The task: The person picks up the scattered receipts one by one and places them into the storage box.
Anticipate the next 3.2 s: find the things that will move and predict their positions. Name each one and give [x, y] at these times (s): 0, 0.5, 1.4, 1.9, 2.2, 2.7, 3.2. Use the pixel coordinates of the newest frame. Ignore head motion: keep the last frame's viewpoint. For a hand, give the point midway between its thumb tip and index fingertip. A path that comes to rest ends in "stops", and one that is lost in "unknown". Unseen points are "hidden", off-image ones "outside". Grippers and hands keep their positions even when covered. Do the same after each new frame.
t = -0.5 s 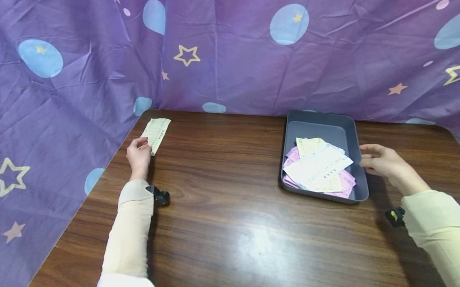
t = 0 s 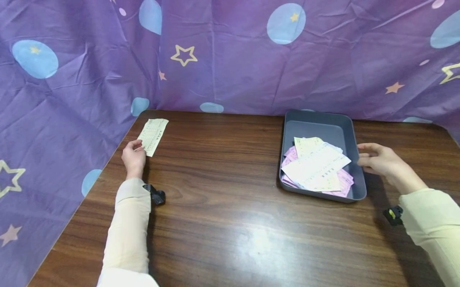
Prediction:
pale yellow paper receipt: [152, 136] [157, 141] [159, 143] [160, 145] [160, 144] [174, 146] hidden
left hand: [151, 147] [154, 151] [153, 152] [155, 153] [154, 153] [162, 147] unknown

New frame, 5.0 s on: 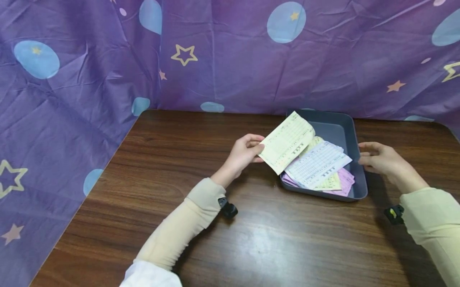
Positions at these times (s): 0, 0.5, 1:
pale yellow paper receipt: [287, 143] [303, 147] [311, 152]
left hand: [270, 143] [284, 147] [293, 151]

